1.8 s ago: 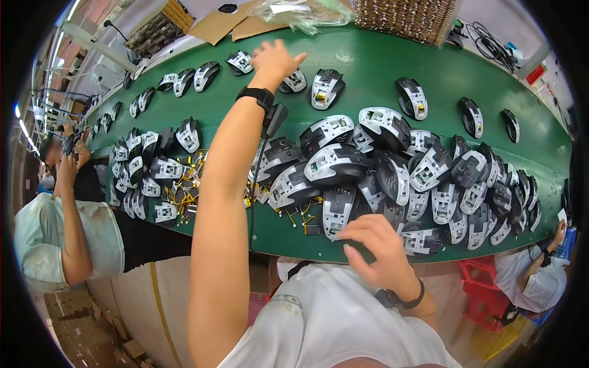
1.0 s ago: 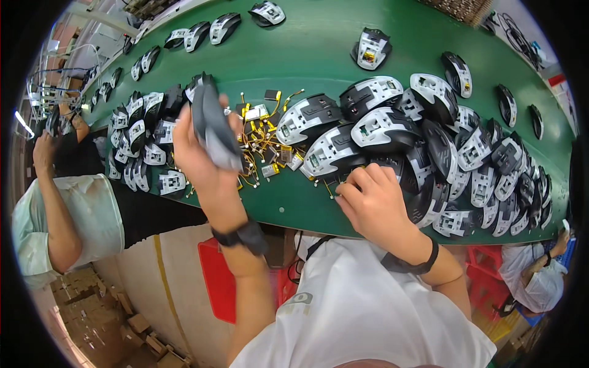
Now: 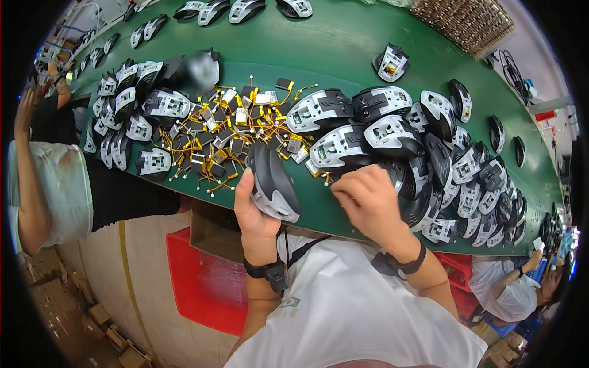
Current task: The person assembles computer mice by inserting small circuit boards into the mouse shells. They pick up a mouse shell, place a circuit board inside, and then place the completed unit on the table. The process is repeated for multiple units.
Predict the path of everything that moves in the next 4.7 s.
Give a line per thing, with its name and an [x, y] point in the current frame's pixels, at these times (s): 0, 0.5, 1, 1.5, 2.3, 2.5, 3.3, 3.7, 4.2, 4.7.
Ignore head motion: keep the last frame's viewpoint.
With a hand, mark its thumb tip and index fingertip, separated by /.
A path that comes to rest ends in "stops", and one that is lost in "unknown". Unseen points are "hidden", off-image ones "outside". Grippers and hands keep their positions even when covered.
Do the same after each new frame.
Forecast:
black and silver mouse shell: [273, 182] [309, 178] [316, 159] [321, 157] [338, 164] [337, 164] [331, 160] [323, 160] [338, 172] [337, 183]
small battery with yellow wires: hidden [382, 195] hidden hidden hidden hidden hidden [391, 214] hidden hidden
left hand: [236, 171]/[264, 157] [278, 164]/[302, 151] [303, 173]/[296, 134] [268, 148]/[310, 103] [305, 133]/[343, 114] [302, 135]/[340, 115] [290, 144]/[331, 115] [279, 156]/[311, 107] [302, 177]/[323, 111] [328, 185]/[319, 118]
right hand: [340, 195]/[339, 187] [375, 173]/[374, 157] [369, 182]/[367, 175] [376, 193]/[380, 187] [386, 216]/[392, 208] [387, 210]/[385, 197] [375, 206]/[368, 188] [373, 216]/[376, 191] [367, 209]/[352, 217] [362, 217]/[349, 219]

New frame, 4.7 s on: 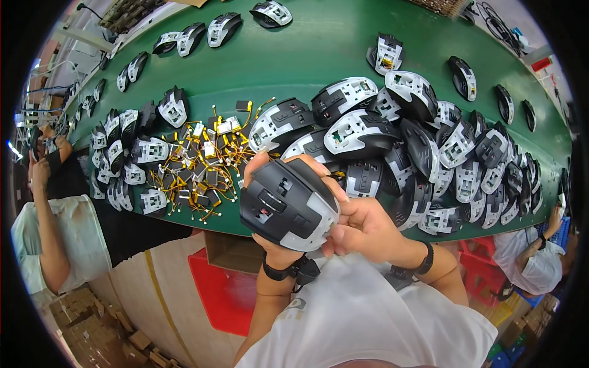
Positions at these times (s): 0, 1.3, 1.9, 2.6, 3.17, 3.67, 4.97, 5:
black and silver mouse shell: [289, 204] [282, 175] [290, 176] [297, 179] [309, 186] [286, 181] [281, 175] [282, 175]
small battery with yellow wires: hidden [312, 201] [313, 210] [318, 213] [329, 213] [310, 206] [313, 193] [315, 194]
left hand: [262, 217]/[252, 148] [241, 171]/[274, 133] [248, 163]/[285, 130] [254, 171]/[290, 134] [267, 181]/[301, 140] [240, 182]/[271, 135] stops
right hand: [329, 230]/[318, 232] [330, 213]/[311, 192] [337, 227]/[321, 214] [337, 218]/[326, 207] [340, 213]/[350, 199] [336, 213]/[334, 199] [336, 217]/[320, 199] [337, 216]/[322, 199]

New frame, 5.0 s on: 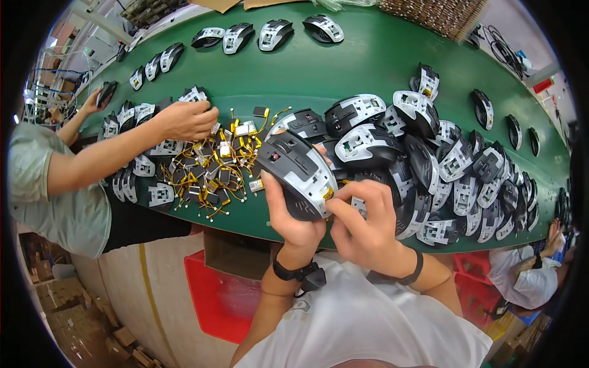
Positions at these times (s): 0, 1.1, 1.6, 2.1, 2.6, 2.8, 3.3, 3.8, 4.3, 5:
black and silver mouse shell: [297, 175] [393, 75] stops
black and silver mouse shell: [323, 29] [323, 29] [326, 29] [168, 157] [253, 208] [262, 197] [294, 168] [296, 175] [297, 181] [305, 197]
small battery with yellow wires: [327, 194] [390, 83] stops
small battery with yellow wires: hidden hidden hidden hidden hidden [335, 197] [350, 221] [373, 196] [367, 197] hidden
left hand: [254, 176]/[287, 139] [376, 32]/[346, 29] [341, 40]/[326, 14] [127, 185]/[155, 114] [216, 220]/[243, 164] [229, 201]/[258, 158] [288, 189]/[295, 146] [299, 198]/[296, 139] [304, 207]/[294, 143] [329, 232]/[294, 158]
right hand: [343, 219]/[332, 200] [410, 214]/[410, 199] [392, 224]/[390, 211] [340, 215]/[333, 206] [328, 197]/[327, 191] [354, 171]/[349, 172] [345, 209]/[336, 212] [347, 189]/[351, 185] [343, 188]/[350, 189] [340, 188]/[348, 190]

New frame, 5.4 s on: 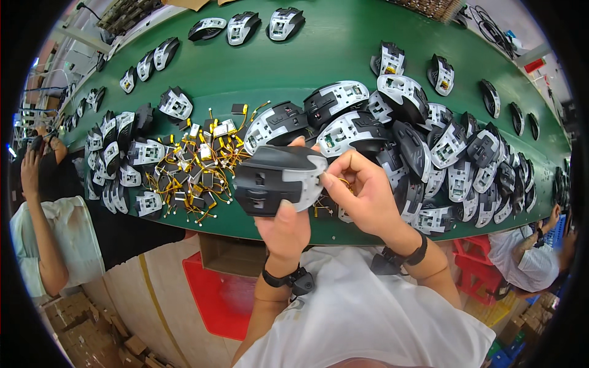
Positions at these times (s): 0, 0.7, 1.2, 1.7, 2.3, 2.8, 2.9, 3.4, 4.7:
black and silver mouse shell: [280, 180] [270, 187] [278, 190] [279, 190] [285, 195] [277, 190] [283, 196] [274, 162] [276, 158]
small battery with yellow wires: hidden hidden hidden hidden hidden hidden hidden [355, 198] [316, 171]
left hand: [292, 209]/[268, 145] [283, 214]/[255, 149] [293, 220]/[265, 148] [294, 227]/[266, 153] [309, 229]/[275, 154] [293, 231]/[271, 150] [306, 234]/[274, 153] [253, 168]/[266, 132] [252, 169]/[267, 139]
right hand: [324, 179]/[331, 178] [325, 191]/[329, 185] [327, 184]/[334, 184] [326, 182]/[332, 173] [326, 181]/[320, 168] [327, 186]/[320, 172] [327, 185]/[320, 172] [339, 215]/[329, 169] [323, 186]/[325, 169]

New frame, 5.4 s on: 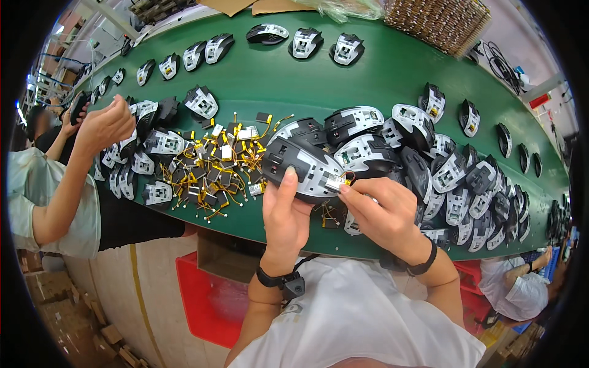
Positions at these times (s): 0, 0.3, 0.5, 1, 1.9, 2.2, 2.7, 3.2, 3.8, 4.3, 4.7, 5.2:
black and silver mouse shell: [303, 168] [309, 169] [305, 168] [304, 171] [312, 176] [313, 169] [304, 169] [293, 166] [306, 169] [328, 180] [324, 174] [329, 167]
small battery with yellow wires: [335, 184] [338, 185] [336, 181] [332, 191] [337, 202] [338, 189] [328, 190] [317, 174] [329, 182] [346, 202] [346, 198] [350, 195]
left hand: [284, 172]/[303, 153] [291, 167]/[304, 153] [284, 166]/[303, 152] [287, 165]/[303, 150] [308, 177]/[310, 159] [307, 169]/[313, 151] [289, 168]/[302, 149] [265, 164]/[292, 143] [280, 167]/[310, 147] [300, 172]/[335, 157] [304, 172]/[321, 149] [309, 170]/[319, 149]
right hand: [350, 199]/[347, 187] [356, 206]/[353, 194] [354, 208]/[355, 202] [351, 206]/[339, 193] [352, 208]/[351, 199] [345, 199]/[356, 187] [346, 204]/[343, 193] [348, 207]/[329, 182] [361, 205]/[336, 191] [389, 213]/[360, 217] [368, 211]/[374, 193] [363, 203]/[372, 177]

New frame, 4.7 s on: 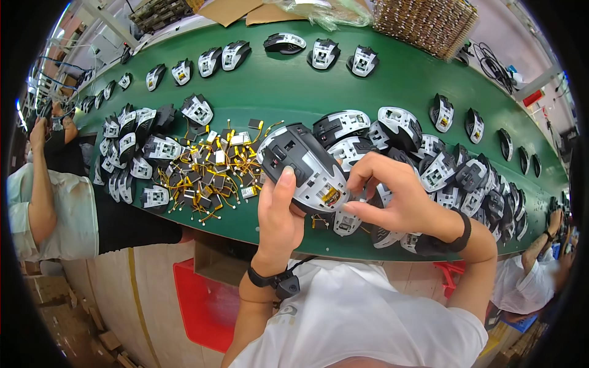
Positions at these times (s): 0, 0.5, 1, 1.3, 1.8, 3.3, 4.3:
black and silver mouse shell: [306, 171] [311, 164] [308, 161] [316, 161] [418, 94] [395, 107] [395, 107]
black and silver mouse shell: [363, 61] [363, 61] [363, 61] [363, 61] [363, 61] [214, 238] [223, 208]
small battery with yellow wires: [329, 195] [334, 193] [329, 187] [337, 192] [421, 102] [403, 116] [403, 116]
small battery with yellow wires: hidden hidden hidden hidden hidden [200, 159] [306, 201]
left hand: [286, 170]/[305, 149] [292, 168]/[303, 149] [285, 162]/[307, 148] [303, 172]/[306, 145] [261, 178]/[272, 155] [186, 240]/[209, 203] [198, 233]/[213, 166]
right hand: [351, 208]/[356, 190] [345, 200]/[355, 176] [336, 196]/[356, 177] [342, 197]/[366, 177] [420, 95]/[426, 107] [197, 151]/[201, 146] [277, 211]/[285, 211]

